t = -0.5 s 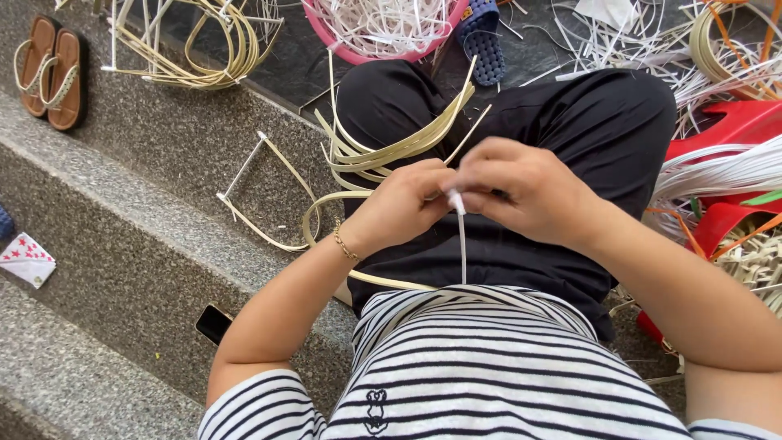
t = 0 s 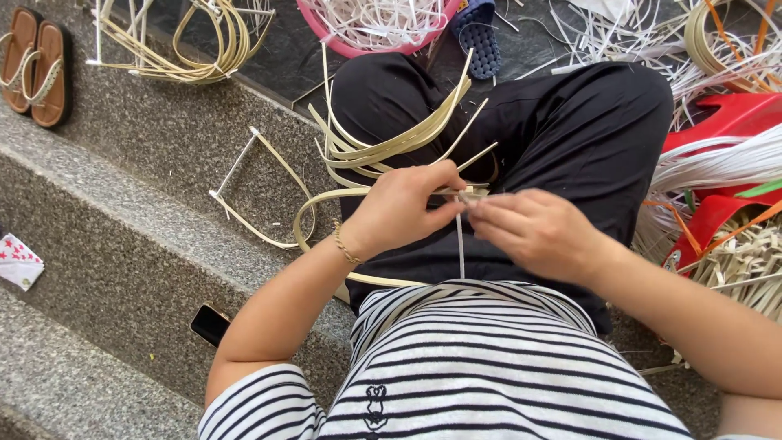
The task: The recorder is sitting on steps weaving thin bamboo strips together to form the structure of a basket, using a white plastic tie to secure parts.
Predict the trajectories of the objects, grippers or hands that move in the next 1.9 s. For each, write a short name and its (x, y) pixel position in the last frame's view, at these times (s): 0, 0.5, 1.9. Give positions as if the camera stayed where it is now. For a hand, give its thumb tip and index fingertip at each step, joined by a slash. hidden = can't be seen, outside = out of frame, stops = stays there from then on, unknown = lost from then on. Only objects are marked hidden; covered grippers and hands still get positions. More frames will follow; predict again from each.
white plastic tie: (459, 230) (476, 215) (468, 241)
left hand: (461, 201)/(459, 188) (473, 223)/(465, 222) (475, 222)/(464, 213)
right hand: (482, 242)/(476, 224) (506, 173)/(475, 181) (487, 226)/(492, 206)

